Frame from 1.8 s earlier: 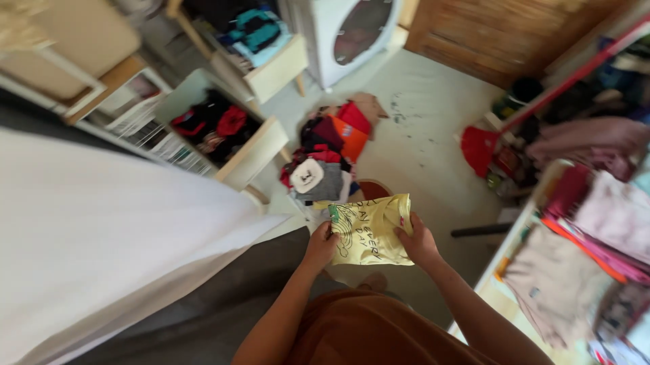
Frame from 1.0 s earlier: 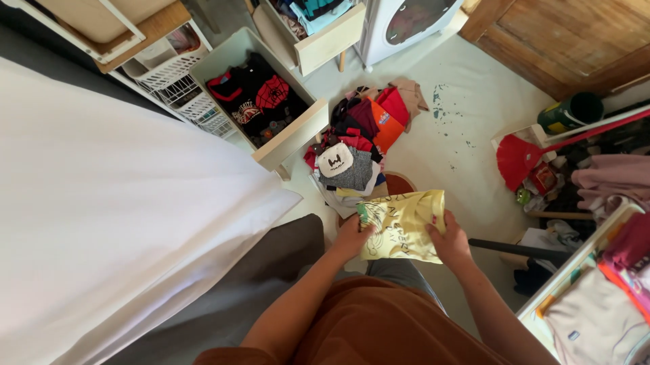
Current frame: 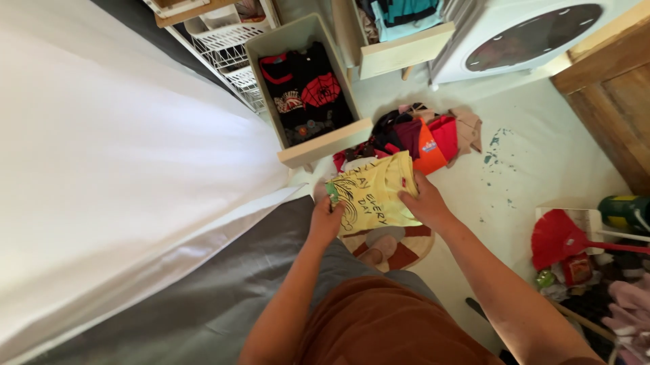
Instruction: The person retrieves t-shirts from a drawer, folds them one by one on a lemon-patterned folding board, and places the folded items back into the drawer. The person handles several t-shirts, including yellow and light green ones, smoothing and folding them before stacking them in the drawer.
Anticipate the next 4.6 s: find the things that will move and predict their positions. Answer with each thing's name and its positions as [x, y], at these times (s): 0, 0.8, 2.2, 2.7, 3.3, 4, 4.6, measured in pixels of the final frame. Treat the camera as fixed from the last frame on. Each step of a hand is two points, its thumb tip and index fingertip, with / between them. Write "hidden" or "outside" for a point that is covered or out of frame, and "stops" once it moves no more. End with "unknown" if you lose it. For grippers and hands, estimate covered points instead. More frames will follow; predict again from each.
pale yellow t-shirt with black lettering: [373, 194] [316, 101] [295, 66] [288, 56] stops
left hand: [344, 201]/[344, 199] [303, 131]/[301, 127] [301, 88]/[299, 51] [319, 94]/[319, 85] [361, 243]/[368, 241] outside outside
right hand: [402, 192]/[405, 172] [340, 85]/[336, 70] [302, 122]/[297, 100] [330, 127]/[327, 111] [376, 307]/[384, 296] outside outside

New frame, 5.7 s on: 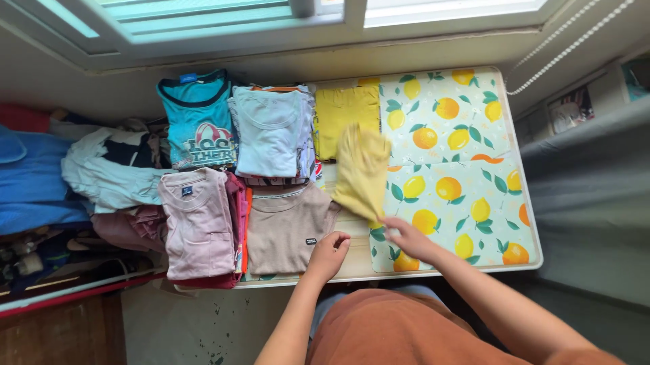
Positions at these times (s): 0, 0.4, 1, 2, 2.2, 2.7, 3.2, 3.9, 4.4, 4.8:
plain yellow tank top: [362, 174] [374, 242] [385, 234] [402, 274] [405, 317] outside outside outside outside outside
left hand: [348, 241]/[348, 238] [364, 213]/[356, 207] [382, 216]/[376, 207] [417, 330]/[418, 321] outside outside outside outside outside outside
right hand: [387, 235]/[380, 221] [408, 246]/[404, 237] [402, 204]/[384, 188] [419, 279]/[413, 271] [416, 348]/[408, 342] outside outside outside outside outside

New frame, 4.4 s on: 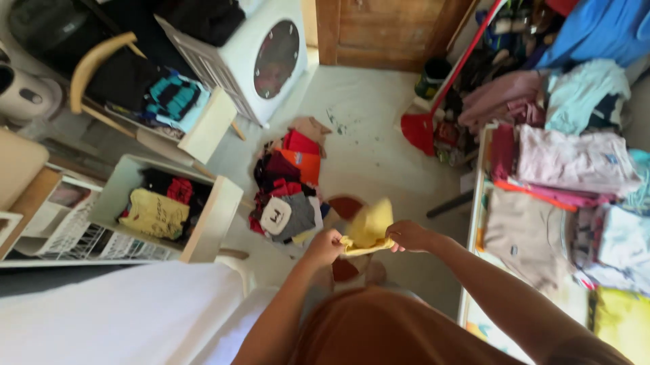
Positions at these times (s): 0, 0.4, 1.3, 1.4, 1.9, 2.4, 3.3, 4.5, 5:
plain yellow tank top: [369, 229] [358, 121] [351, 260] [341, 228] [350, 272] [418, 177] outside [574, 335] [573, 318]
left hand: [343, 243]/[340, 233] [317, 193]/[319, 183] [312, 233]/[315, 236] [303, 198]/[305, 192] [320, 237]/[322, 238] [395, 224]/[396, 223] outside [550, 237]/[547, 238] [597, 291]/[604, 294]
right hand: [392, 235]/[389, 239] [406, 175]/[398, 172] [385, 243]/[378, 229] [385, 191]/[390, 186] [394, 258]/[391, 258] [445, 269]/[444, 266] outside [568, 306]/[589, 303] outside

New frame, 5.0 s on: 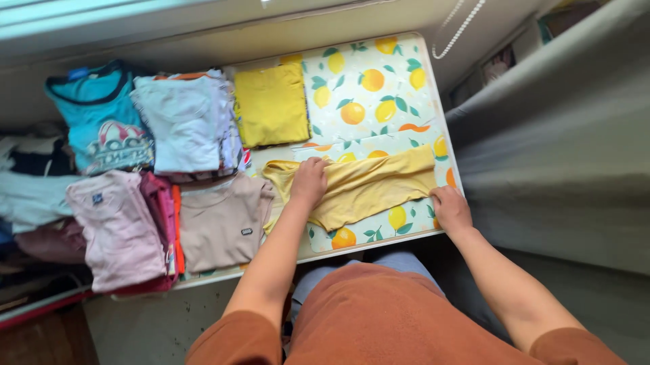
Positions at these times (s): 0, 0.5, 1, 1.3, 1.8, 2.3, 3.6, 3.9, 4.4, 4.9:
plain yellow tank top: [355, 187] [363, 176] [388, 185] [385, 193] [403, 169] [407, 155] [397, 152] stops
left hand: [323, 173]/[324, 165] [330, 164]/[324, 159] [339, 152]/[332, 150] [342, 156]/[336, 154] [355, 149]/[348, 146] [355, 214]/[346, 193] [298, 139]/[296, 137] [360, 159]/[348, 140] [371, 142]/[358, 121] [371, 138]/[354, 114]
right hand: [435, 199]/[433, 195] [438, 184]/[437, 179] [453, 163]/[455, 153] [440, 158]/[444, 159] [462, 136]/[466, 125] [491, 207]/[490, 189] [466, 166]/[460, 148] [448, 176]/[455, 147] [411, 149]/[417, 121] [442, 113]/[453, 83]

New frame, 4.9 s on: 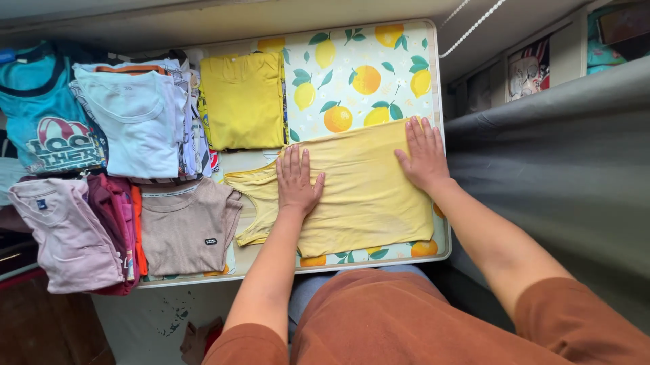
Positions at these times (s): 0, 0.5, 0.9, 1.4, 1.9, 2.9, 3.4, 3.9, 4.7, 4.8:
plain yellow tank top: [350, 190] [351, 170] [338, 177] [331, 192] [332, 196] [355, 187] [350, 162] [354, 162] [354, 178] [354, 178]
left hand: [320, 174]/[302, 148] [300, 122]/[299, 119] [326, 225]/[316, 208] [303, 259]/[292, 256] [299, 262]/[291, 255] [314, 237]/[313, 234] [306, 185]/[304, 178] [272, 211]/[268, 199] [320, 209]/[320, 196] [333, 210]/[331, 190]
right hand: [397, 151]/[410, 121] [415, 107]/[416, 100] [392, 211]/[392, 197] [412, 226]/[415, 223] [416, 233]/[416, 219] [434, 223]/[432, 218] [419, 171]/[420, 159] [431, 170]/[435, 156] [390, 205]/[393, 186] [370, 210]/[372, 187]

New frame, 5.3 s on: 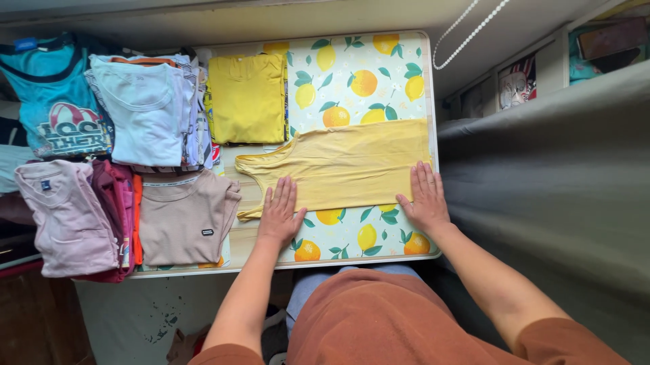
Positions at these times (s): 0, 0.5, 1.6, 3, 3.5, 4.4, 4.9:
plain yellow tank top: [345, 167] [348, 165] [365, 163] [379, 131] [364, 183] [347, 196] [349, 188]
left hand: [305, 208]/[292, 181] [300, 136]/[305, 127] [261, 145]/[263, 142] [266, 128]/[268, 125] [347, 159]/[341, 157] [310, 190]/[312, 181] [303, 178]/[304, 172]
right hand: [399, 195]/[414, 166] [419, 128]/[419, 113] [332, 168]/[326, 157] [290, 176]/[284, 168] [370, 214]/[361, 203] [393, 188]/[400, 179] [388, 163]/[388, 156]

